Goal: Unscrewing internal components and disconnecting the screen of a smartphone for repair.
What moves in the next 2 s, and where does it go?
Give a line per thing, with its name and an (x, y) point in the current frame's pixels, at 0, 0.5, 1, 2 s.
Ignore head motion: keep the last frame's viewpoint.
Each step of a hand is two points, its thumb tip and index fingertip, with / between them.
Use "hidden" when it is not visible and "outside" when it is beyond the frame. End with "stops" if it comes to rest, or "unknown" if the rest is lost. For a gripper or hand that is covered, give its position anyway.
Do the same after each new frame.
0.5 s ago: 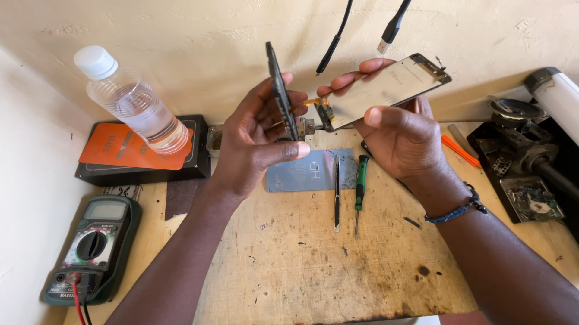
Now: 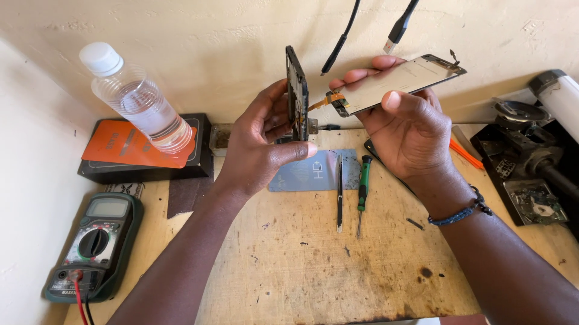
black smartphone body frame: (297, 94) (298, 91) (296, 91) (311, 100)
phone screen with orange flex cable: (398, 85) (393, 87) (353, 117) (367, 127)
left hand: (314, 148)/(295, 80) (313, 147)/(291, 78) (311, 145)/(292, 77) (324, 157)/(312, 88)
right hand: (388, 100)/(376, 67) (363, 111)/(382, 65) (327, 145)/(332, 96) (329, 138)/(332, 114)

